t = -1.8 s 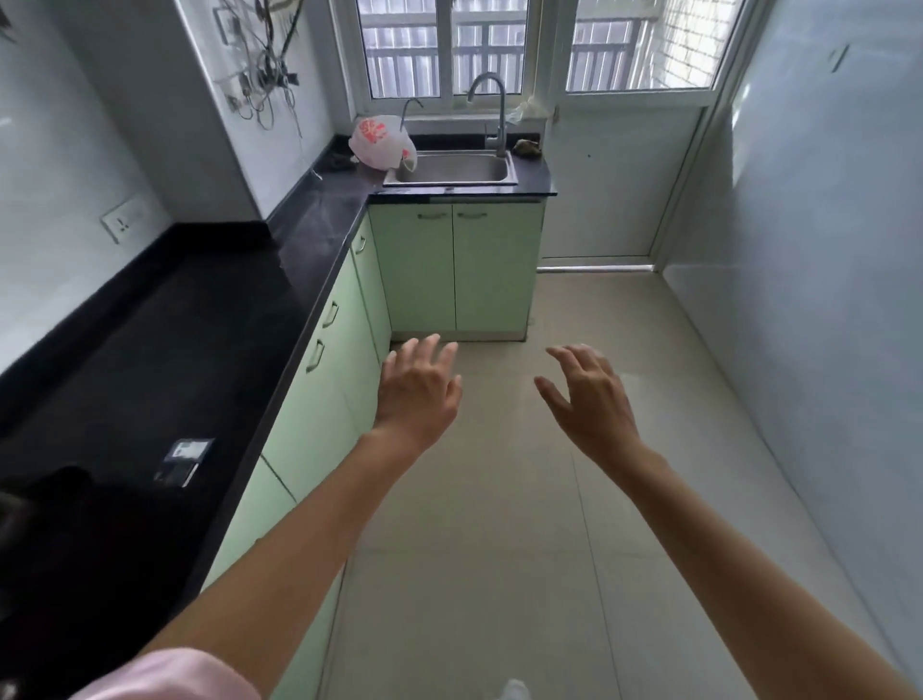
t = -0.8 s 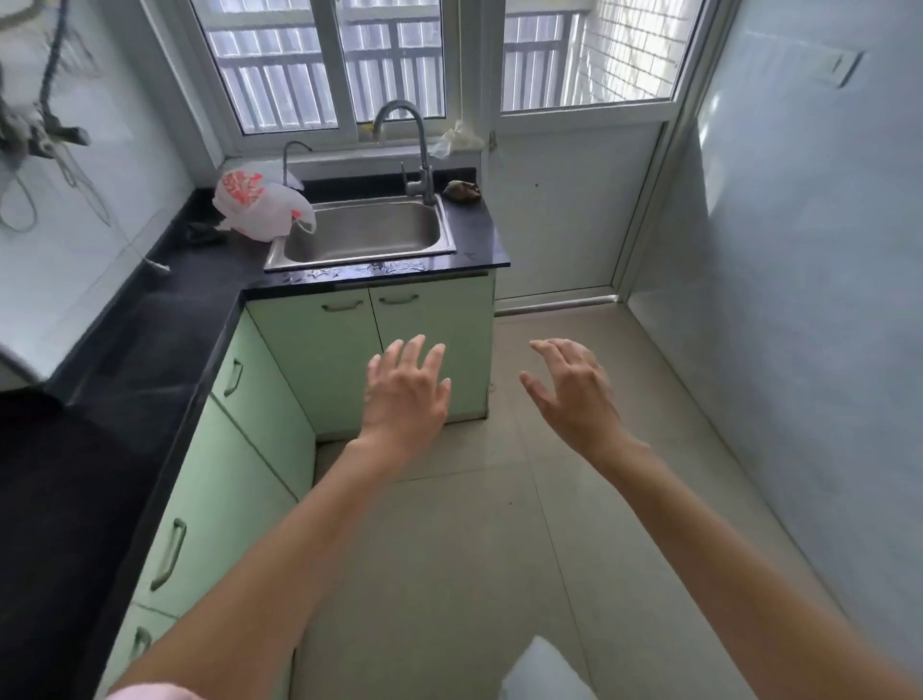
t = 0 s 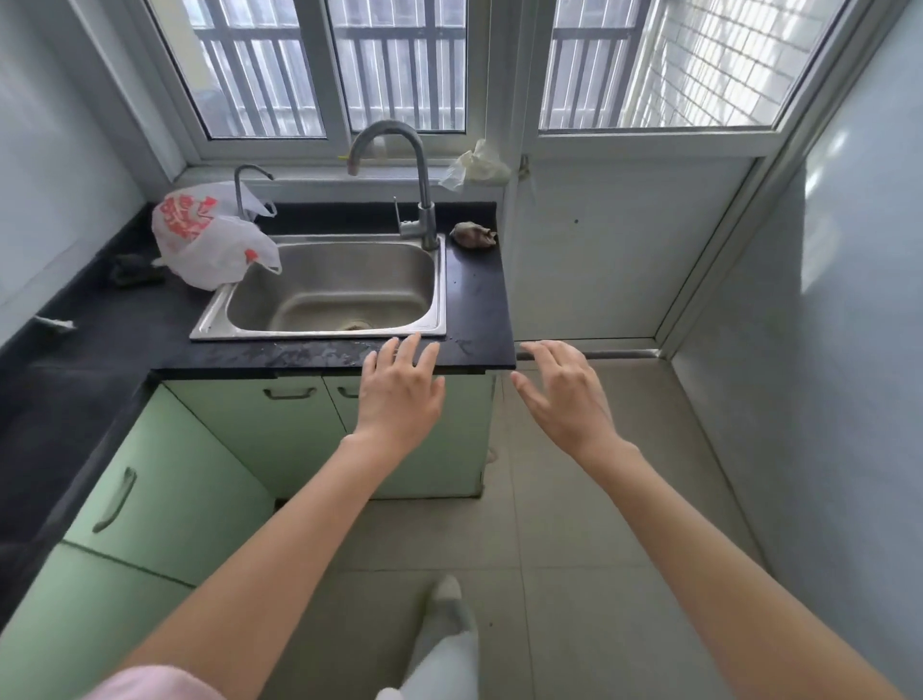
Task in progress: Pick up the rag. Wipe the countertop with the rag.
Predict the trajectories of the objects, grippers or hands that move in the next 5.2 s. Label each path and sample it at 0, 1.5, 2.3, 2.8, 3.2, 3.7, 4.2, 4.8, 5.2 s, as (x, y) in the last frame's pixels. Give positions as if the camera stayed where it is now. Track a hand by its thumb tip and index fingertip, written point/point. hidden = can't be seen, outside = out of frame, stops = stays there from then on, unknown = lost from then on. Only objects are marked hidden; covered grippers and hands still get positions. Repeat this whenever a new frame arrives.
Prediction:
crumpled grey-pink rag: (473, 235) (464, 226) (460, 225) (371, 309) (217, 430) outside outside outside outside
left hand: (436, 377)/(428, 345) (448, 267)/(437, 257) (405, 289)/(388, 276) (312, 418)/(283, 406) (168, 598)/(119, 600) outside outside outside outside
right hand: (517, 374)/(529, 347) (462, 236)/(460, 212) (457, 235)/(451, 215) (374, 326)/(361, 301) (227, 456)/(203, 422) outside outside outside outside

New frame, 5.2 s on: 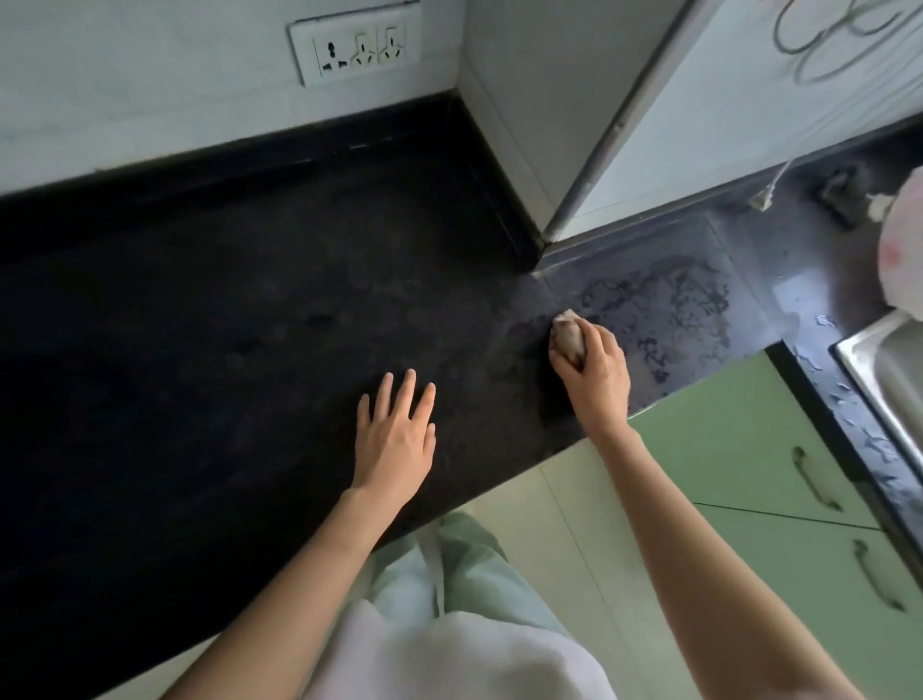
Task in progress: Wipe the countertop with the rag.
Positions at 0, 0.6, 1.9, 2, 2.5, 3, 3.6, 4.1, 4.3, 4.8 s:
crumpled grey-pink rag: (570, 339) (580, 325) (516, 306) (491, 351) (573, 282) (669, 289) (713, 292) (692, 334) (699, 255) (688, 300)
left hand: (428, 424)/(426, 385) (422, 433)/(422, 391) (424, 432)/(423, 389) (424, 432)/(423, 389) (467, 413)/(464, 373) (548, 390)/(548, 354) stops
right hand: (552, 354)/(574, 318) (567, 343)/(587, 318) (511, 329)/(517, 296) (494, 376)/(494, 338) (564, 295)/(574, 265) (656, 303)/(670, 276) (699, 303)/(716, 281) (682, 353)/(692, 324) (688, 268)/(700, 245) (676, 314)/(688, 290)

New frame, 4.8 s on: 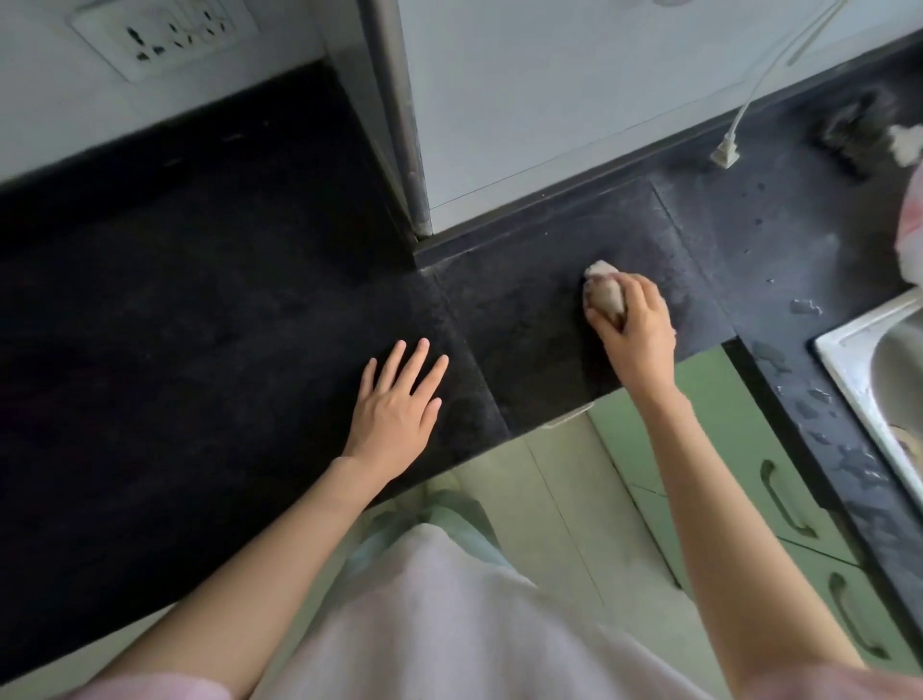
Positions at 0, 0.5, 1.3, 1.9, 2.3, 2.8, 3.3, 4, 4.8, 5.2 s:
crumpled grey-pink rag: (606, 293) (466, 404) (369, 320) (345, 277) (263, 298) (203, 237) (241, 147) (221, 169) (109, 276) (238, 208)
left hand: (432, 402)/(435, 358) (379, 409)/(378, 369) (226, 401)/(220, 359) stops
right hand: (590, 311)/(608, 280) (468, 427)/(464, 386) (365, 343)/(373, 307) (334, 293)/(356, 263) (267, 315)/(265, 284) (221, 264)/(198, 224) (240, 171)/(242, 131) (223, 192)/(217, 150) (135, 295)/(95, 258) (246, 234)/(236, 195)

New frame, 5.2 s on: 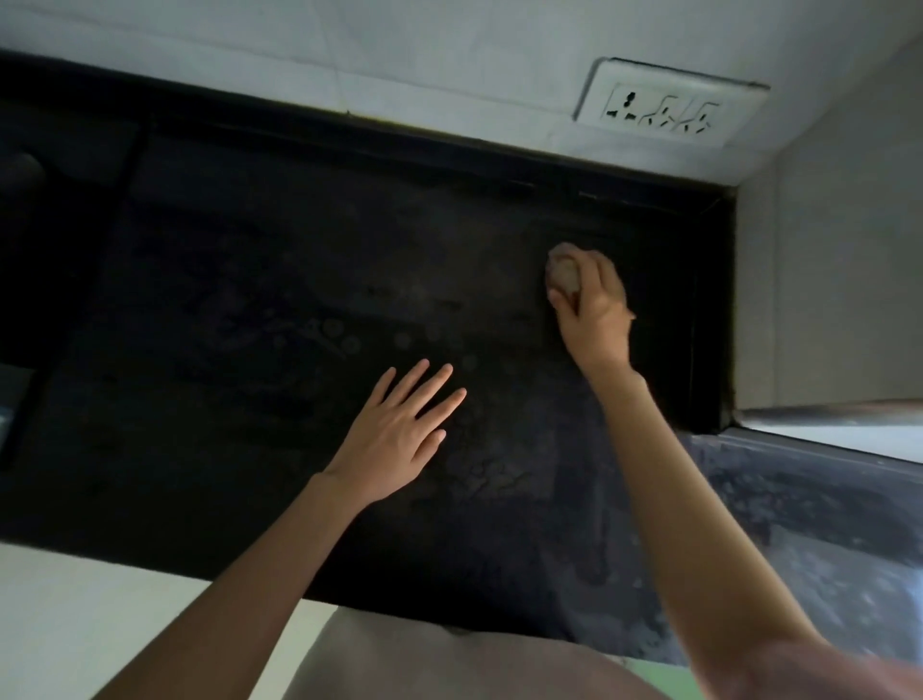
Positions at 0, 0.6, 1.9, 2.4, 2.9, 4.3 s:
crumpled grey-pink rag: (565, 271) (581, 373) (626, 553) (603, 616) (400, 551) (308, 558)
left hand: (437, 433)/(455, 391) (368, 503)/(378, 454) (347, 531)/(371, 486) (346, 525)/(371, 482) (345, 525)/(369, 481) (235, 481)/(261, 441)
right hand: (555, 297)/(571, 259) (571, 400)/(586, 362) (604, 563)/(640, 536) (583, 631)/(609, 601) (400, 577)/(401, 540) (303, 580)/(310, 544)

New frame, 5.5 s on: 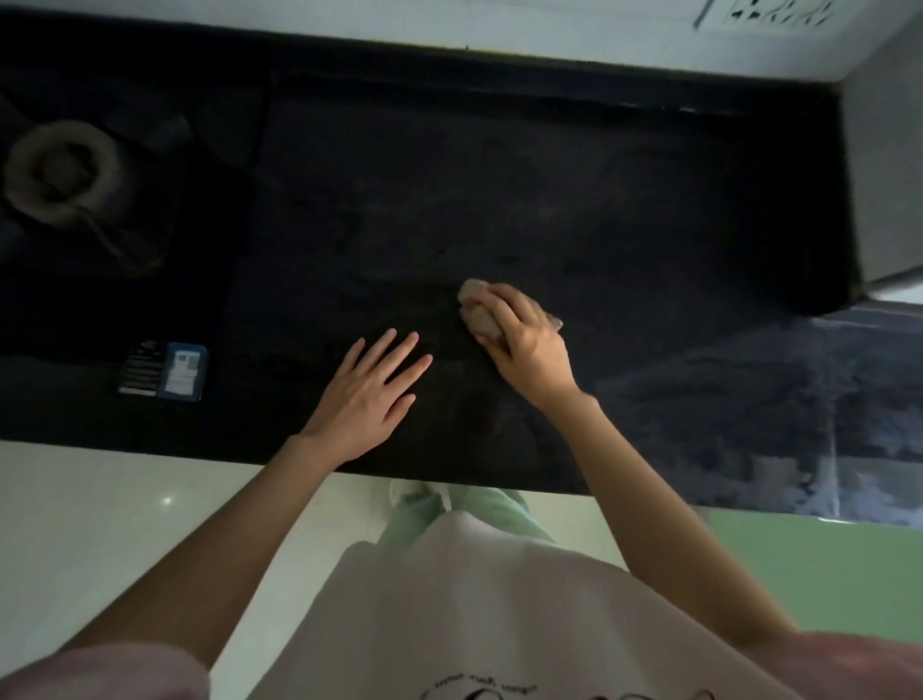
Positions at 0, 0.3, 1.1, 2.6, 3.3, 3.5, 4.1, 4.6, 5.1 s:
crumpled grey-pink rag: (482, 310) (593, 237) (577, 145) (443, 146) (434, 172) (513, 183) (436, 210) (340, 175) (322, 109)
left hand: (409, 396)/(423, 355) (410, 394)/(422, 353) (443, 308)/(447, 267) (441, 311)/(446, 272) (443, 312)/(448, 272) (444, 309)/(448, 269) (325, 321)/(322, 277) (321, 329)/(321, 288) (319, 328)/(321, 289)
right hand: (484, 335)/(483, 295) (584, 259)/(599, 219) (567, 171)/(579, 135) (448, 170)/(444, 128) (441, 197)/(432, 151) (510, 206)/(511, 168) (434, 235)/(431, 193) (344, 199)/(334, 152) (324, 133)/(318, 95)

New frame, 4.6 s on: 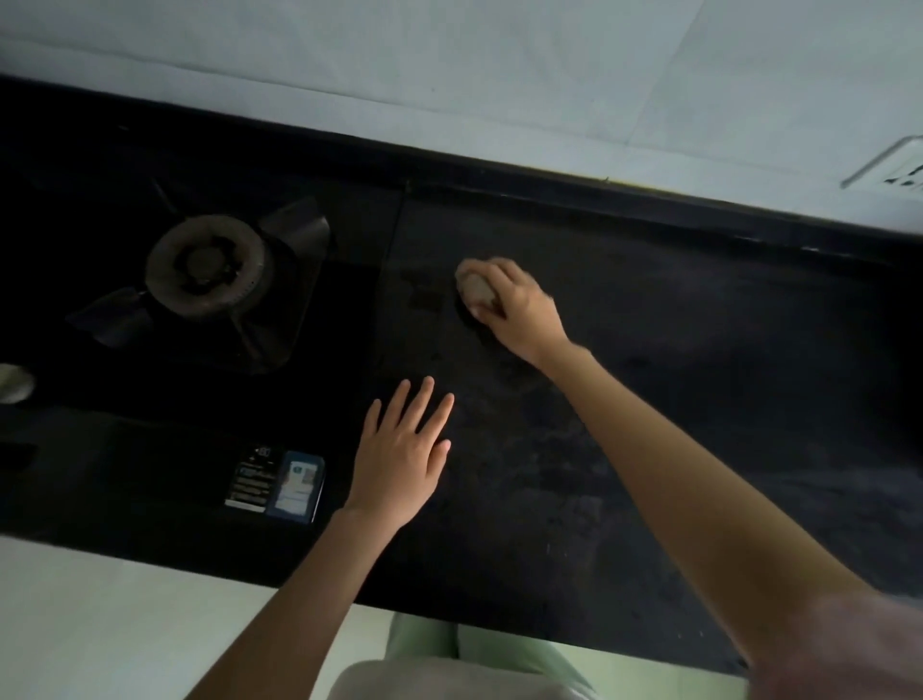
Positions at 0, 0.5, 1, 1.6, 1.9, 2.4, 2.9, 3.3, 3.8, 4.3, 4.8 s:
crumpled grey-pink rag: (477, 287) (461, 221) (469, 209) (479, 238) (462, 335) (524, 327) (657, 342) (554, 510) (524, 457) (637, 516) (565, 545)
left hand: (443, 445)/(443, 398) (442, 445)/(444, 400) (442, 444)/(444, 399) (443, 443)/(443, 397) (443, 444)/(443, 397) (444, 441)/(447, 391) (443, 449)/(447, 400) (443, 487)/(440, 438) (401, 566)/(406, 515) stops
right hand: (477, 311)/(475, 266) (459, 244)/(458, 209) (469, 229)/(468, 194) (477, 258)/(474, 225) (471, 361)/(461, 315) (525, 354)/(522, 312) (650, 366)/(658, 329) (556, 537)/(539, 495) (523, 486)/(526, 443) (621, 535)/(643, 495) (554, 570)/(567, 527)

